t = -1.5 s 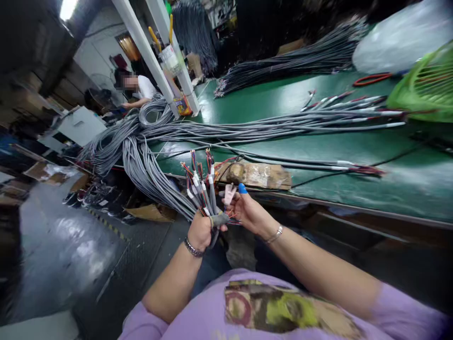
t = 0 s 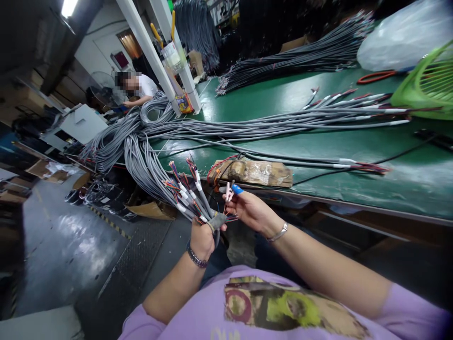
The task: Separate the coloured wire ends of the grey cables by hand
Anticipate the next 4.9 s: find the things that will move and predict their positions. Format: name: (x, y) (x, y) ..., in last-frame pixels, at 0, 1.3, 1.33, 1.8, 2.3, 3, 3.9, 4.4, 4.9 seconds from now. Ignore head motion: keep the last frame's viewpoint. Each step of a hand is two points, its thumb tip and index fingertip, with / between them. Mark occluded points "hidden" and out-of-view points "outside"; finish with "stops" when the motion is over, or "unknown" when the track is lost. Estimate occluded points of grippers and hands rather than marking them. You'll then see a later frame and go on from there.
right hand: (231, 186)/(226, 192) (238, 180)/(228, 189) (238, 180)/(228, 190) (227, 210)/(226, 213) (224, 212)/(230, 217) (237, 184)/(228, 197) (233, 189)/(225, 200) (228, 212)/(230, 214) (238, 186)/(230, 199)

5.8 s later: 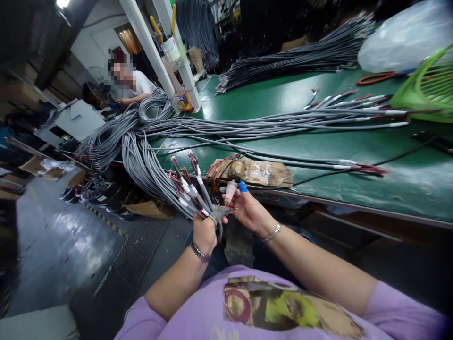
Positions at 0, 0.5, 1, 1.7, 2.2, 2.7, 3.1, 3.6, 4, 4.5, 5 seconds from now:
left hand: (225, 207)/(223, 215) (221, 203)/(218, 209) (221, 205)/(220, 209) (222, 212)/(221, 219) (227, 220)/(223, 225) (228, 222)/(225, 222) (220, 212)/(220, 218) (229, 222)/(227, 223) (219, 213)/(219, 220) (220, 214)/(220, 223) (219, 212)/(216, 216)
right hand: (240, 181)/(228, 194) (235, 184)/(231, 192) (235, 179)/(228, 189) (226, 208)/(228, 212) (233, 206)/(232, 217) (220, 215)/(226, 219) (224, 212)/(228, 217) (219, 217)/(224, 220) (224, 212)/(228, 217) (220, 212)/(224, 215) (238, 190)/(231, 200)

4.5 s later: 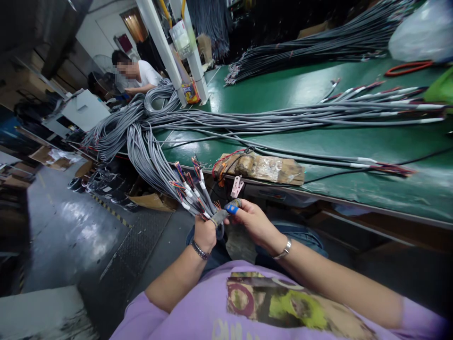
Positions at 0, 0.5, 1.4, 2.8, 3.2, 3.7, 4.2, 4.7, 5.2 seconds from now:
left hand: (225, 209)/(225, 218) (225, 207)/(222, 211) (231, 202)/(229, 205) (226, 200)/(224, 206) (227, 200)/(224, 205) (226, 200)/(223, 205) (228, 201)/(227, 208) (227, 207)/(227, 212) (233, 216)/(230, 218)
right hand: (226, 207)/(230, 211) (245, 186)/(238, 195) (243, 176)/(230, 186) (250, 178)/(234, 190) (240, 176)/(234, 182) (245, 179)/(240, 191) (243, 174)/(234, 184) (233, 203)/(232, 208) (232, 207)/(231, 210)

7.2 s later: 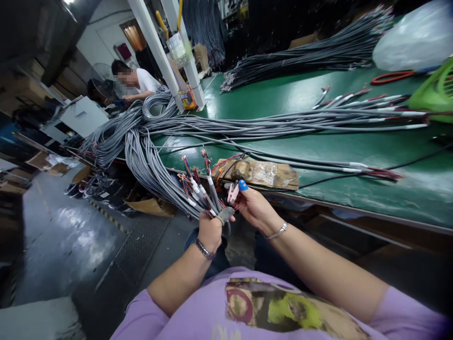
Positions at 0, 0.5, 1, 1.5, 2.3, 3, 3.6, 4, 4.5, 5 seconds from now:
bundle of grey cables with coloured wire ends: (183, 200) (182, 204) (181, 202) (181, 200) (183, 199) (182, 204) (174, 204) (173, 200) (168, 203) (169, 204)
left hand: (231, 208)/(229, 211) (229, 215)/(228, 219) (233, 218)/(229, 222) (229, 208)/(228, 211) (232, 209)/(230, 212) (229, 216)/(229, 224) (216, 214)/(216, 220) (217, 214)/(217, 222) (210, 215)/(212, 224) (211, 214)/(212, 223)
right hand: (239, 181)/(231, 192) (235, 204)/(232, 210) (232, 211)/(236, 215) (238, 185)/(230, 194) (237, 183)/(230, 190) (232, 218)/(233, 219) (219, 218)/(226, 221) (218, 213)/(220, 214) (212, 214)/(217, 219) (216, 217)/(221, 221)

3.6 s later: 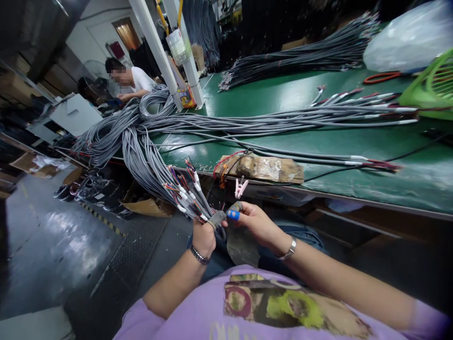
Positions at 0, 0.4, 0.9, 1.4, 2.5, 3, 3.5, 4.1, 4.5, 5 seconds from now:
left hand: (223, 210)/(223, 217) (224, 210)/(224, 218) (217, 212)/(219, 220) (218, 211)/(219, 220) (228, 216)/(229, 222) (228, 215)/(229, 221) (231, 206)/(230, 211) (236, 201)/(236, 209) (233, 209)/(234, 217) (230, 210)/(230, 215)
right hand: (228, 214)/(233, 217) (226, 209)/(227, 210) (219, 210)/(223, 215) (224, 213)/(227, 217) (230, 214)/(229, 215) (231, 211)/(233, 212) (249, 183)/(242, 194) (246, 178)/(235, 191) (241, 204)/(238, 210) (239, 206)/(242, 211)

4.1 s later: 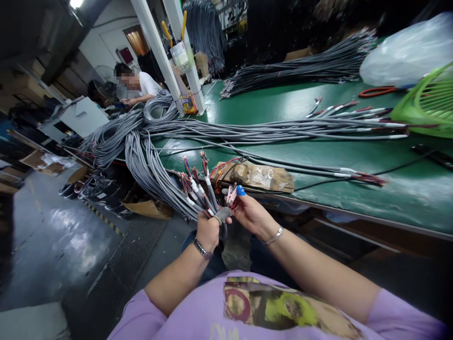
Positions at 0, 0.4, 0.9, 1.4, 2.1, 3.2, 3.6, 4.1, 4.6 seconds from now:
left hand: (228, 207)/(227, 214) (225, 214)/(225, 222) (222, 215)/(222, 220) (229, 208)/(229, 213) (229, 209)/(228, 214) (222, 211)/(221, 219) (224, 214)/(223, 218) (230, 220)/(229, 225) (222, 211)/(222, 218)
right hand: (238, 185)/(228, 196) (232, 210)/(230, 215) (230, 211)/(234, 217) (238, 185)/(229, 195) (244, 183)/(232, 195) (229, 216)/(231, 218) (230, 207)/(231, 213) (225, 213)/(229, 217) (234, 207)/(235, 215)

